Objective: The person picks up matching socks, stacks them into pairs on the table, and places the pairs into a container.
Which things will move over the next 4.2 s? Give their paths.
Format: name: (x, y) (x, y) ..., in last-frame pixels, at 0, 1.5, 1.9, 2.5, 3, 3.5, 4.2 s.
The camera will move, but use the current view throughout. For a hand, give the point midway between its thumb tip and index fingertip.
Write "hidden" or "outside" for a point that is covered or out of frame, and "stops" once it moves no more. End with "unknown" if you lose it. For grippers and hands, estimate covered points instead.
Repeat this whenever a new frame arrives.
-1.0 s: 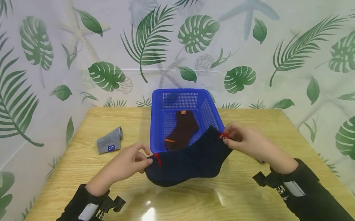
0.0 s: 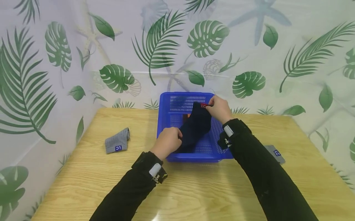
pair of navy socks with red marks: (196, 127) (189, 132) stops
left hand: (185, 136) (194, 145) (189, 144) (192, 147) (191, 148) (191, 149) (155, 127)
right hand: (212, 107) (192, 126) (193, 131) (197, 130) (196, 123) (196, 124) (203, 115)

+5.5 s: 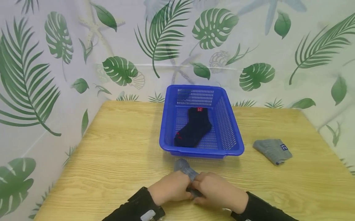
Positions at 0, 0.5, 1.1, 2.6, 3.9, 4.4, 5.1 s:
gray sock with blue logo: (187, 173) (189, 173) (208, 175) (201, 183) (203, 181) (213, 182) (213, 182)
gray sock with blue logo: (273, 150) (273, 150) (273, 150) (273, 150) (273, 150) (273, 150) (261, 157)
left hand: (192, 188) (197, 180) (195, 172) (183, 167) (184, 185) (178, 171) (173, 169)
right hand: (197, 187) (203, 179) (221, 167) (220, 169) (220, 181) (280, 140) (268, 147)

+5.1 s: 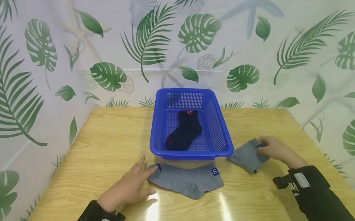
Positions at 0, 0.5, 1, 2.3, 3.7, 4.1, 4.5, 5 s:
gray sock with blue logo: (250, 156) (239, 166) (209, 160) (186, 178) stops
left hand: (164, 173) (181, 174) (193, 161) (161, 161) (185, 191) (186, 195) (183, 193) (173, 186)
right hand: (256, 146) (243, 152) (226, 144) (219, 170) (213, 174) (199, 197) (202, 199) (203, 183)

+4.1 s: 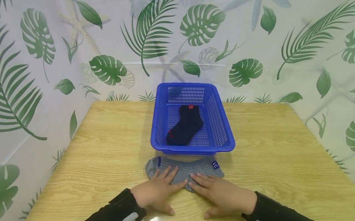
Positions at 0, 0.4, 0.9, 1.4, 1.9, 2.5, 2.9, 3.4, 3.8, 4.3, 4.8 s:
gray sock with blue logo: (186, 171) (186, 171) (186, 171) (186, 171) (186, 174) (184, 177) (191, 180) (197, 121) (194, 117) (189, 121) (190, 122)
left hand: (187, 190) (184, 189) (174, 182) (172, 182) (163, 158) (161, 164) (162, 165) (172, 127) (186, 129) (184, 139) (187, 135)
right hand: (200, 192) (203, 194) (204, 178) (206, 180) (220, 163) (219, 166) (225, 156) (224, 98) (209, 96) (203, 99) (202, 104)

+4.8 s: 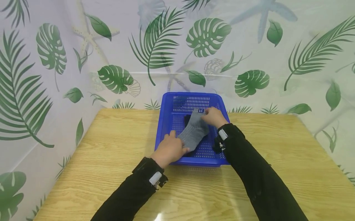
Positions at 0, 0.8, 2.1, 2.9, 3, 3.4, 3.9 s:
left hand: (192, 145) (201, 154) (194, 151) (198, 149) stops
right hand: (206, 113) (206, 114) (207, 114) (195, 122) (195, 122) (196, 125) unknown

